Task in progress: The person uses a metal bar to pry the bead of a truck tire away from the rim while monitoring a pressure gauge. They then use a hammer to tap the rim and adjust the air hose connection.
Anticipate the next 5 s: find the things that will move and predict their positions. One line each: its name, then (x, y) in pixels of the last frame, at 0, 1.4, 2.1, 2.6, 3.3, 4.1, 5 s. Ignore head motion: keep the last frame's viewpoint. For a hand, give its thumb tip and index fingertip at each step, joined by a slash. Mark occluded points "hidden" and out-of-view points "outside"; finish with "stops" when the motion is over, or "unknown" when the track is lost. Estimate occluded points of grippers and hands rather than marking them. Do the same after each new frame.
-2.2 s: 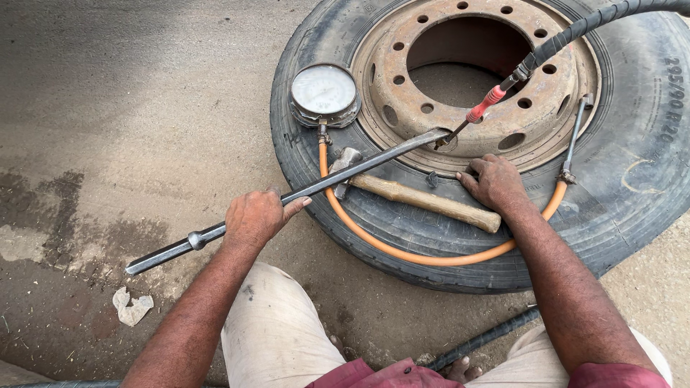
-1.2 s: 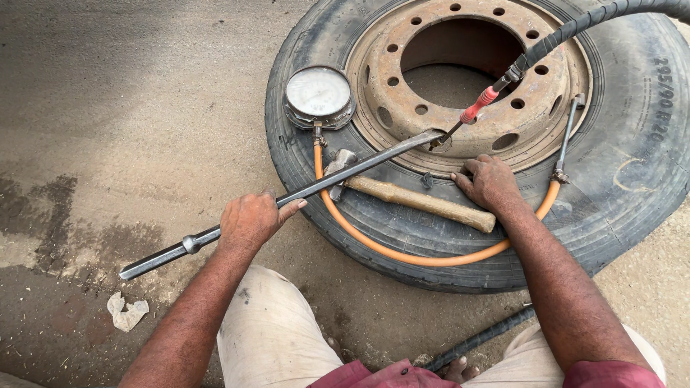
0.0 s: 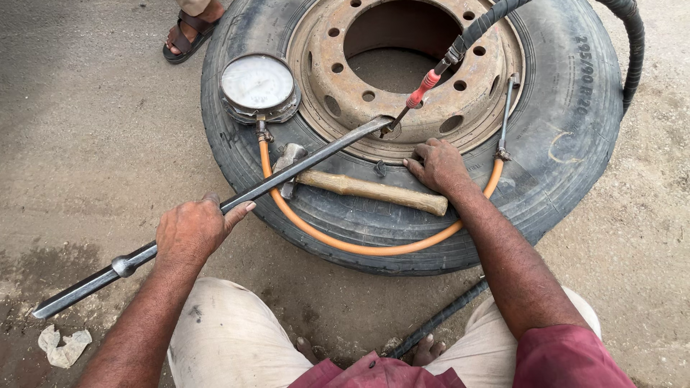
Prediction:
left hand: (251, 210)/(212, 221) (253, 210)/(214, 221) (252, 211)/(215, 224) (254, 210)/(216, 227) (281, 189)/(246, 200) (278, 192)/(252, 194) (280, 191)/(256, 206)
right hand: (404, 163)/(420, 159) (405, 162)/(420, 160) (406, 162)/(422, 160) (405, 162)/(420, 155) (411, 157)/(422, 154) (420, 141)/(433, 146) (421, 140)/(432, 148)

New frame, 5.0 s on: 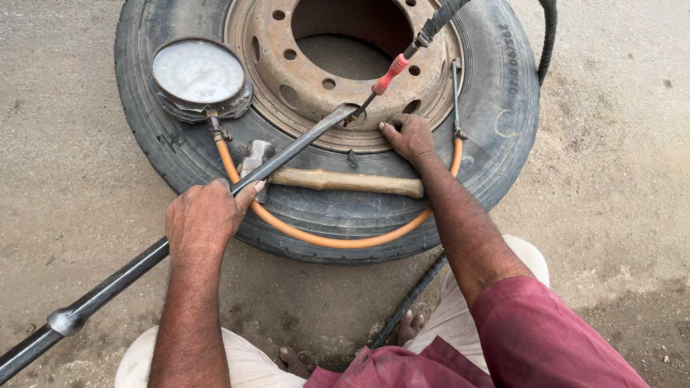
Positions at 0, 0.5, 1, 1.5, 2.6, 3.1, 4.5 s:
long steel pry bar: (199, 219) (194, 220) (185, 229) stops

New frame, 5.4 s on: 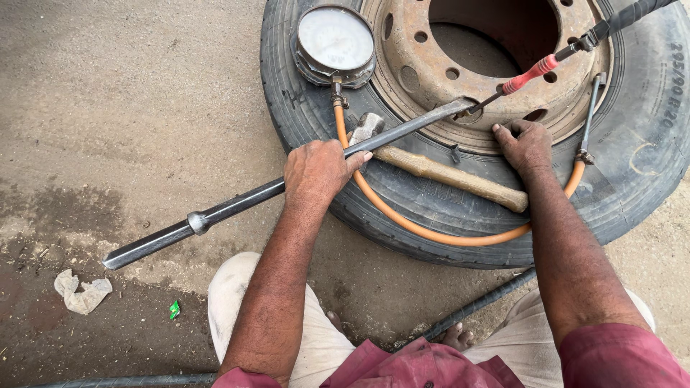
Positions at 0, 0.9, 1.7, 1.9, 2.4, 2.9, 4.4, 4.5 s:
long steel pry bar: (295, 179) (295, 180) (294, 179) (290, 183) (316, 176) (322, 179) (308, 190) (314, 186)
right hand: (494, 129)/(504, 136) (494, 130)/(503, 136) (493, 130)/(502, 138) (508, 117)/(501, 127) (543, 44)/(515, 59) (525, 51)/(512, 70) (524, 52)/(511, 72) (530, 52)/(518, 71)

